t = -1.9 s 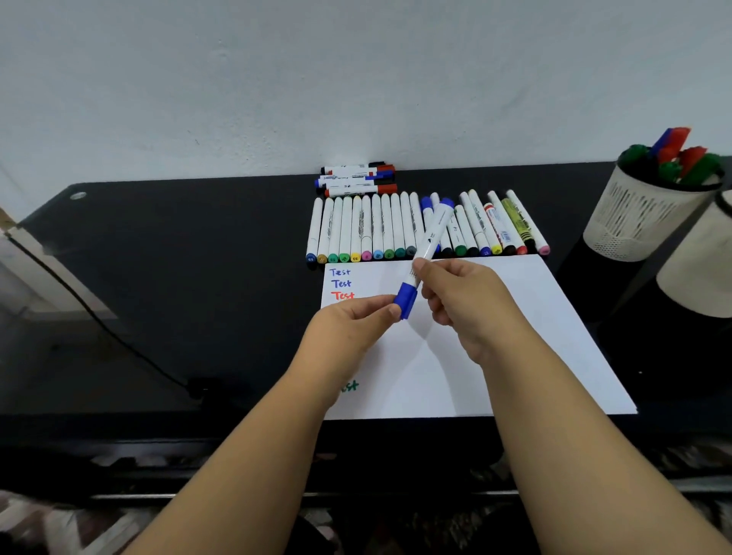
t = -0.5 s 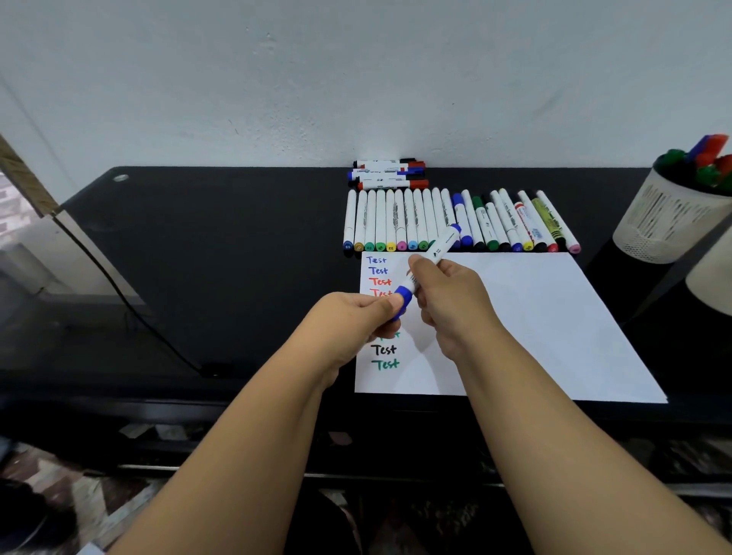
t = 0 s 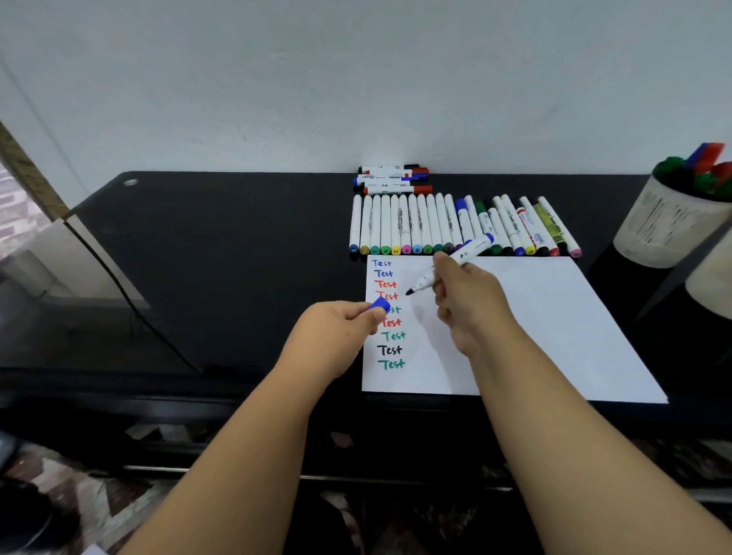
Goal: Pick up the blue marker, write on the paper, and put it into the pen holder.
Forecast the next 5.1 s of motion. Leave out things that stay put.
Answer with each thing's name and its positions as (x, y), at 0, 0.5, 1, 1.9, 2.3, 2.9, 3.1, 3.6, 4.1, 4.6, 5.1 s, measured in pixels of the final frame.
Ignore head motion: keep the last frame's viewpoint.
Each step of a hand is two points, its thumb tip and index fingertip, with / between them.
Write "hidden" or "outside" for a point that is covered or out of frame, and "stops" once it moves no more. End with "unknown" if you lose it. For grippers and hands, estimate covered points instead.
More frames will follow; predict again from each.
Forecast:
white marker with blue ends: (451, 263) (477, 320) (440, 345) (446, 345) (449, 345) (456, 341) (455, 342) (504, 304) (488, 303) (463, 305) (452, 301)
blue marker cap: (379, 307) (363, 304) (368, 306) (371, 306) (371, 307) (371, 308) (373, 309) (400, 325) (407, 325) (406, 319) (400, 312)
left hand: (380, 299)/(380, 300) (362, 299)/(364, 307) (368, 302)/(369, 298) (371, 302)/(372, 304) (370, 302)/(369, 305) (371, 302)/(370, 306) (373, 305)/(372, 304) (407, 325)/(405, 305) (417, 330)/(418, 304) (415, 321)/(414, 310) (408, 314)/(407, 299)
right hand: (434, 257)/(431, 274) (438, 309)/(455, 331) (399, 329)/(421, 352) (410, 332)/(430, 352) (414, 331)/(436, 351) (424, 330)/(445, 349) (424, 335)/(444, 350) (469, 284)/(491, 304) (447, 283)/(475, 307) (443, 292)/(435, 304) (444, 286)/(450, 300)

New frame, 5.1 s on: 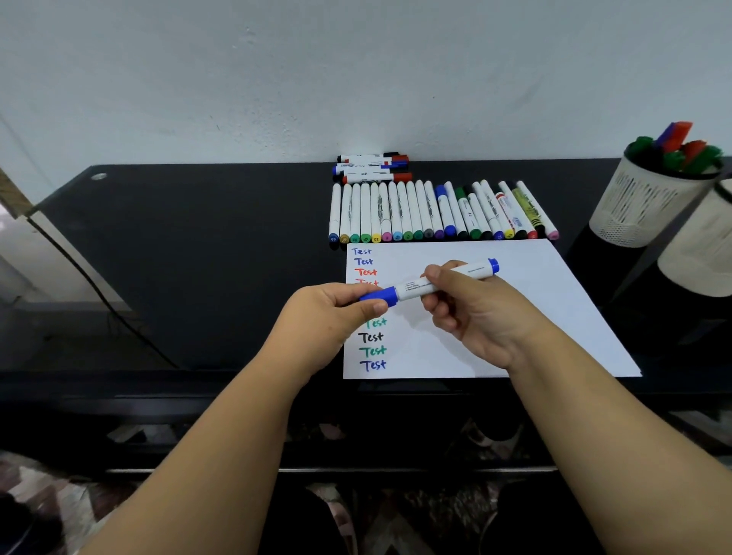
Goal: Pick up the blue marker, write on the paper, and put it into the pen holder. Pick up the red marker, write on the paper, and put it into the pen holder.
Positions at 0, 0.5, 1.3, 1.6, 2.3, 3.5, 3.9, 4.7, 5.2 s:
white marker with blue ends: (430, 284) (429, 286) (470, 238) (595, 182) (700, 151) hidden hidden (676, 163) (676, 163)
blue marker cap: (379, 298) (382, 300) (433, 253) (590, 180) (707, 143) hidden hidden (676, 161) (676, 161)
left hand: (387, 299)/(386, 285) (386, 300)/(387, 288) (436, 244)/(439, 251) (537, 164)/(523, 173) (521, 217)/(499, 194) (519, 219)/(499, 194) (517, 213)/(499, 191) (397, 203)/(385, 182) (393, 204)/(383, 181)
right hand: (422, 270)/(428, 283) (419, 270)/(426, 284) (481, 245)/(465, 208) (601, 179)/(595, 161) (685, 147)/(688, 142) (671, 151)/(682, 148) (658, 124)/(663, 136) (433, 158)/(439, 163) (406, 174)/(390, 172)

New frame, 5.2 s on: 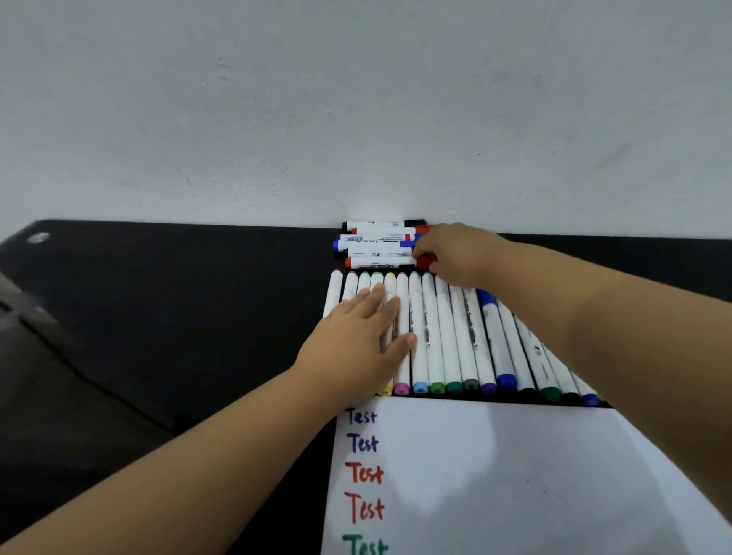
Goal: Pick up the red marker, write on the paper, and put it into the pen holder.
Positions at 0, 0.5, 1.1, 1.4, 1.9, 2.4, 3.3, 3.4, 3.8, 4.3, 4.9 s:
white marker with red ends: (389, 263) (384, 263) (466, 237) (522, 362) outside outside outside outside outside outside outside
red marker cap: (426, 262) (436, 273) (455, 292) (469, 413) outside outside outside outside outside outside outside
left hand: (415, 325)/(402, 279) (414, 327)/(399, 283) (453, 325)/(430, 287) (476, 444)/(491, 441) outside outside outside outside outside outside outside
right hand: (435, 260)/(411, 253) (395, 258)/(393, 255) (458, 246)/(451, 243) (499, 340)/(492, 355) (501, 503)/(479, 532) (463, 498)/outside (441, 501)/outside (434, 498)/outside (443, 501)/(453, 546) (428, 506)/outside (410, 503)/outside

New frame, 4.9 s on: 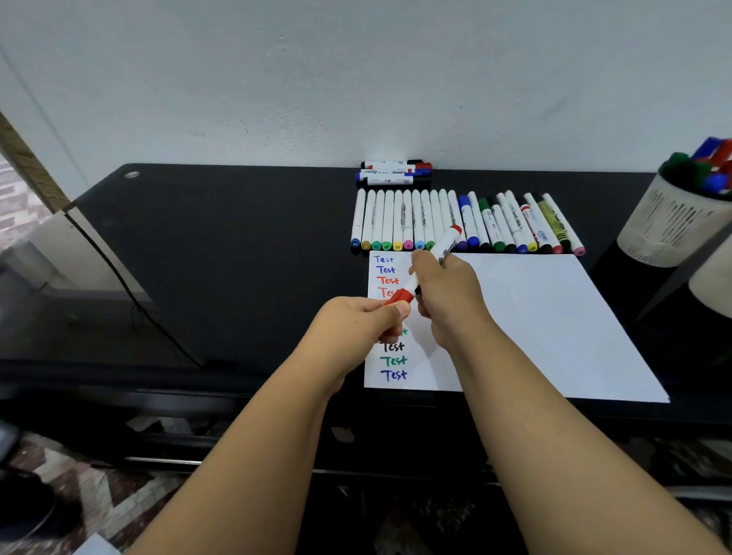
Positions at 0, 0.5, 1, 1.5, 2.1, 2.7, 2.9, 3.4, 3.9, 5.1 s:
white marker with red ends: (426, 270) (417, 270) (455, 252) (477, 227) (450, 234) (447, 237) (449, 238) (451, 239) (458, 237) (476, 218)
red marker cap: (398, 300) (391, 299) (377, 308) (363, 254) (372, 249) (376, 250) (378, 249) (379, 249) (379, 250) (395, 247)
left hand: (407, 300)/(408, 328) (404, 297)/(400, 321) (388, 306)/(389, 332) (373, 250)/(368, 241) (379, 246)/(374, 234) (383, 246)/(376, 232) (385, 246)/(377, 233) (386, 248)/(378, 234) (387, 247)/(378, 235) (406, 252)/(406, 243)
right hand: (416, 254)/(415, 269) (414, 255)/(411, 270) (447, 245)/(446, 256) (444, 212)/(452, 227) (431, 223)/(440, 239) (428, 227)/(440, 240) (433, 233)/(444, 241) (435, 234)/(448, 241) (443, 232)/(453, 240) (449, 214)/(466, 216)

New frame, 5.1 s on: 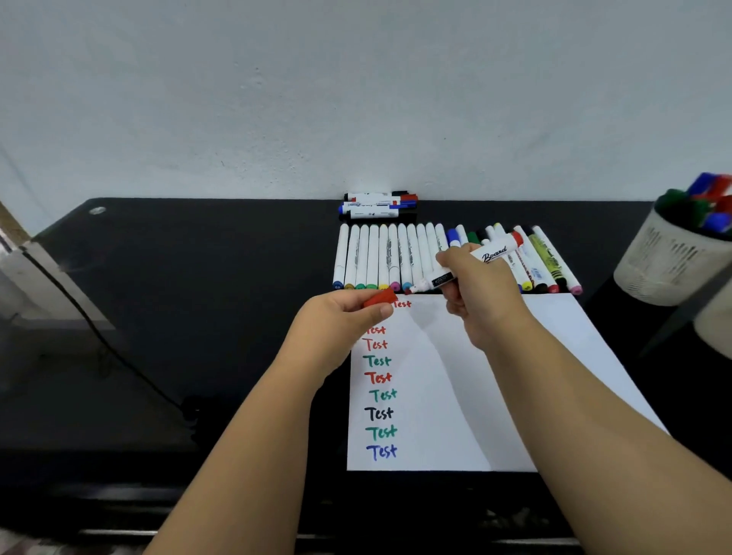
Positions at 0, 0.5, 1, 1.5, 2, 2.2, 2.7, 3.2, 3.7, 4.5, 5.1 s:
white marker with red ends: (468, 264) (457, 289) (458, 296) (445, 304) (442, 292) (445, 295) (523, 317) outside outside (719, 203) (714, 212)
red marker cap: (380, 299) (403, 307) (405, 310) (397, 317) (399, 310) (399, 313) (486, 318) outside outside (722, 201) (715, 210)
left hand: (392, 305)/(392, 293) (418, 313)/(413, 291) (418, 317)/(419, 301) (410, 320)/(411, 310) (408, 308)/(410, 304) (408, 312)/(404, 300) (505, 315)/(496, 305) (576, 284)/(539, 250) (556, 289)/(532, 250) (556, 289)/(533, 250) (552, 282)/(527, 251)
right hand: (438, 258)/(457, 262) (428, 267)/(453, 288) (457, 276)/(454, 295) (438, 287)/(441, 302) (443, 267)/(445, 294) (476, 261)/(503, 263) (531, 317)/(522, 290) outside outside (709, 206)/(727, 186) (705, 184)/(721, 200)

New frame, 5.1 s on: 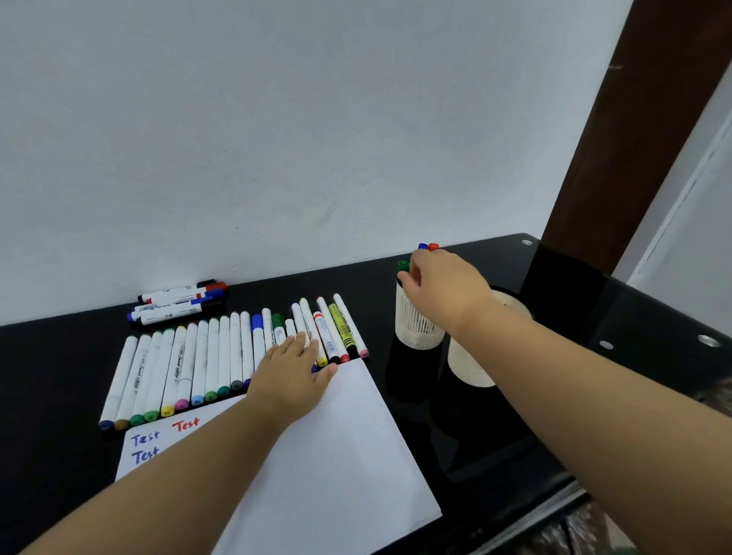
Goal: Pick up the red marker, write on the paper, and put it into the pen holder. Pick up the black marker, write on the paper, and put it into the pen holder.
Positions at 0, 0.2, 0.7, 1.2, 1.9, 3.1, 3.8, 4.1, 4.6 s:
white marker with black ends: (178, 311) (178, 311) (178, 311) (176, 312) (182, 298) (216, 499) (210, 501) (299, 422) (270, 437)
black marker cap: (213, 304) (213, 304) (213, 304) hidden hidden (192, 529) (193, 532) outside (164, 551)
left hand: (334, 358)/(316, 329) (311, 359)/(300, 332) (200, 351)/(189, 323) (190, 362)/(184, 326) (189, 363)/(180, 331) outside/(196, 544) outside/(194, 541) outside outside/(173, 554)
right hand: (400, 267)/(415, 275) (355, 280)/(368, 287) (239, 303)/(249, 307) (191, 302)/(172, 300) (184, 301)/(182, 292) (218, 455)/(218, 483) (209, 452)/(209, 492) (283, 407)/(279, 438) (260, 418)/(257, 449)

